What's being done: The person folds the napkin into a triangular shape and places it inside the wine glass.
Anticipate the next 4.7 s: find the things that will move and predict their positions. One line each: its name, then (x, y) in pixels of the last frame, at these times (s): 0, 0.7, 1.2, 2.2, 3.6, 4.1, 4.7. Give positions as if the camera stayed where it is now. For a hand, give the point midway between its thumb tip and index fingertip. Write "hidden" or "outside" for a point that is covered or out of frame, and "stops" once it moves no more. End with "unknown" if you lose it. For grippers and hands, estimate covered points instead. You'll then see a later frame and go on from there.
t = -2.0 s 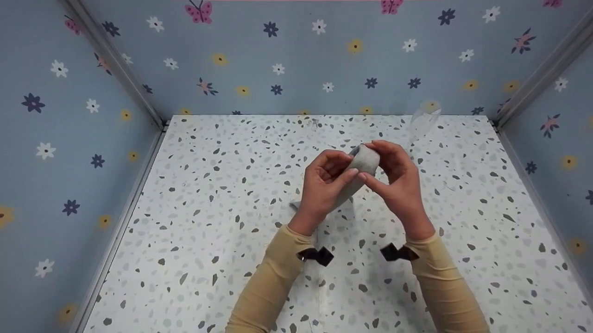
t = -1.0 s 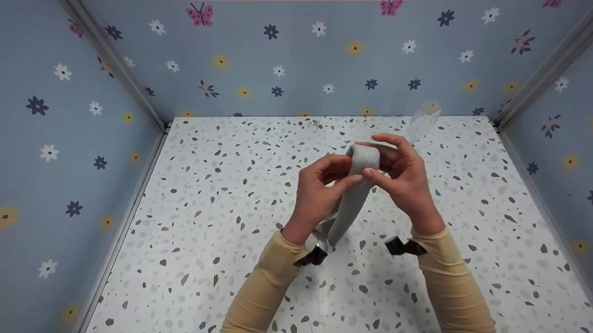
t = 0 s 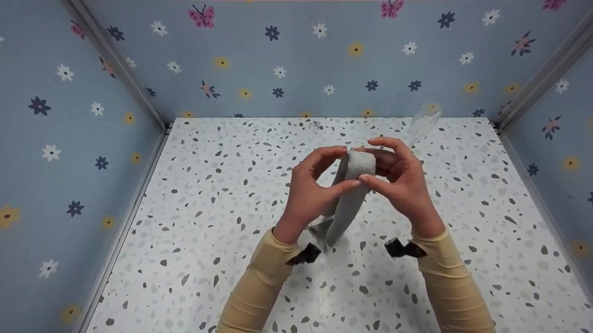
grey cloth napkin: (348, 197) (351, 198) (351, 200) (354, 207) stops
right hand: (358, 156) (360, 153) (366, 159) (354, 164) (354, 160) (356, 163) (345, 170)

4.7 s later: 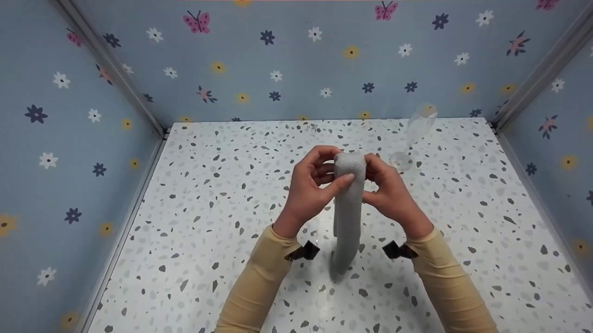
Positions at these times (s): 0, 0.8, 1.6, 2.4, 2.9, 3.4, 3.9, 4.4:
grey cloth napkin: (347, 209) (346, 209) (345, 204) (349, 199) (354, 194) (356, 194) (353, 191) (351, 189)
left hand: (341, 163) (338, 161) (335, 158) (344, 155) (346, 174) (351, 194) (344, 193) (338, 199)
right hand: (341, 173) (338, 185) (345, 190) (349, 158) (356, 156) (357, 154) stops

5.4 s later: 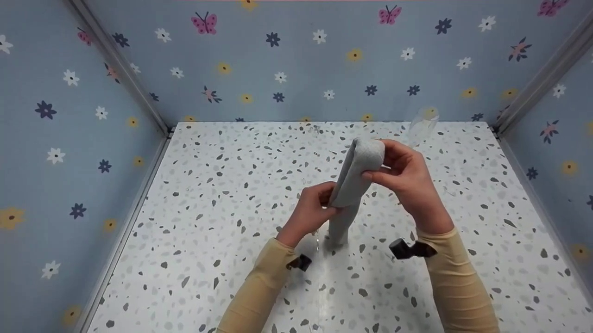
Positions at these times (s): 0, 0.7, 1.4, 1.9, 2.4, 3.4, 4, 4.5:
grey cloth napkin: (351, 188) (355, 179) (354, 165) (355, 167) (347, 178) (343, 187) (345, 181) (345, 179)
left hand: (337, 195) (326, 192) (342, 194) (340, 189) (329, 173) (336, 180) stops
right hand: (358, 158) (364, 146) (359, 143) (356, 158) (348, 174) (348, 185) (360, 167) (351, 175)

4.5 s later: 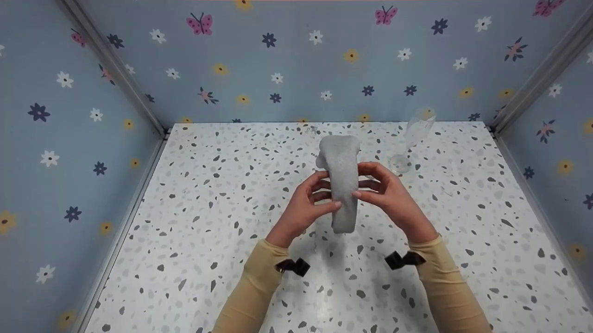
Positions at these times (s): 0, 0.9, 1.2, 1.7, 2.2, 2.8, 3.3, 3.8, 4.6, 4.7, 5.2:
grey cloth napkin: (342, 180) (339, 186) (337, 186) (340, 183) (334, 175) (331, 170) stops
left hand: (330, 184) (329, 186) (329, 187) (331, 184) (326, 178) (324, 173) stops
right hand: (348, 176) (339, 181) (338, 182) (342, 180) (351, 187) (379, 188) (393, 176) (397, 161) (392, 158) stops

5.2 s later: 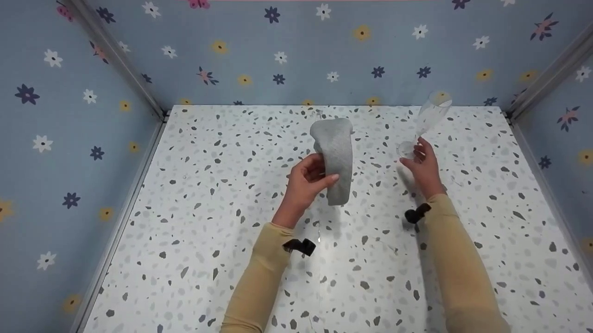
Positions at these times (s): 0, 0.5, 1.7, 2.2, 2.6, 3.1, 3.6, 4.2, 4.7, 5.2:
grey cloth napkin: (337, 158) (335, 159) (333, 158) (330, 159) (330, 159) (325, 158) (324, 159) (327, 158) (330, 155) (332, 154)
clear wine glass: (427, 120) (428, 121) (424, 131) (418, 142) (397, 152) (368, 174) (347, 201) (342, 205) stops
right hand: (403, 144) (403, 142) (404, 144) (398, 153) (379, 165) (353, 186) (334, 208) (330, 215) (331, 216) (347, 192)

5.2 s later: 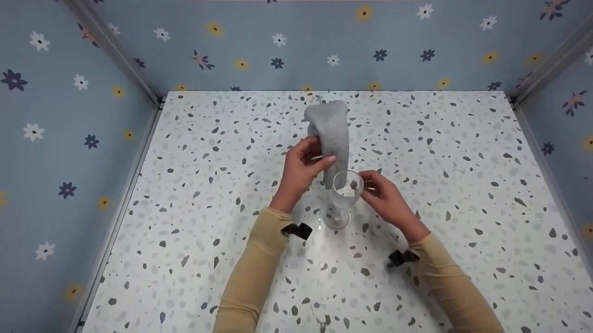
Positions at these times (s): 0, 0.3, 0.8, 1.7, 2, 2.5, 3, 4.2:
grey cloth napkin: (334, 141) (336, 141) (342, 142) (348, 123) (349, 117) (349, 113) (346, 128) (350, 138)
left hand: (325, 145) (327, 145) (333, 145) (336, 131) (337, 125) (336, 120) (334, 134) (338, 144)
right hand: (348, 180) (354, 162) (343, 147) (350, 130) (352, 122) (353, 116) (350, 129) (344, 161)

